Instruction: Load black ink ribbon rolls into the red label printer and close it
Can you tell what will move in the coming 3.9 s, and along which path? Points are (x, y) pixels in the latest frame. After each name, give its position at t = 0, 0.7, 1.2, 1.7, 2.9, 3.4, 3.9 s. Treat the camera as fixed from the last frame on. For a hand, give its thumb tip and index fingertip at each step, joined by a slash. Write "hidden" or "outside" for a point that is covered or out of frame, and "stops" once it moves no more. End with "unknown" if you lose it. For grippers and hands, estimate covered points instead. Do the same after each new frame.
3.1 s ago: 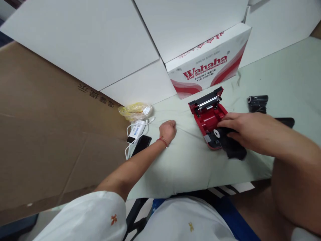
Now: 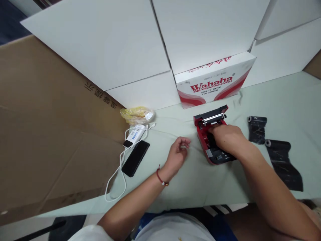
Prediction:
red and black label printer: (211, 137) (211, 137) (211, 137) (211, 137) (211, 137) (215, 137) (217, 140)
black ribbon roll with short tail: hidden (270, 133) (247, 146) stops
black ribbon roll with long tail: (279, 149) (279, 149) (279, 149) (299, 153) (191, 133) (213, 139) hidden
left hand: (188, 153)/(188, 143) (173, 147)/(177, 149) (173, 146)/(176, 148) (173, 146)/(176, 148) (174, 147)/(178, 148) (195, 130)/(198, 110) (193, 154)/(213, 145)

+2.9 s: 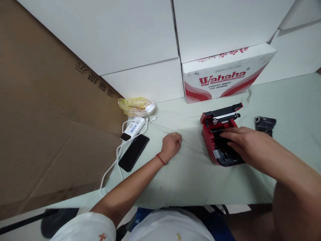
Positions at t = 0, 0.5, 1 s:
left hand: (175, 143)/(179, 145) (203, 128)/(208, 106) (198, 153)/(220, 144)
right hand: (229, 140)/(218, 135) (246, 177)/(226, 163) (247, 169)/(230, 165)

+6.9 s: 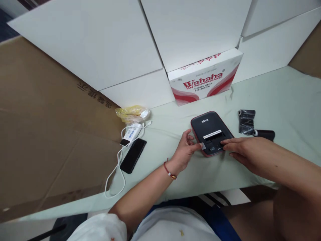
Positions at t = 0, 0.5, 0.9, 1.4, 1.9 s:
black ribbon roll with short tail: hidden (210, 131) (206, 131) (238, 135) (242, 139)
left hand: (203, 145)/(192, 129) (203, 145)/(193, 129) (174, 142)/(175, 142) (168, 134)/(172, 135) (167, 133)/(171, 135)

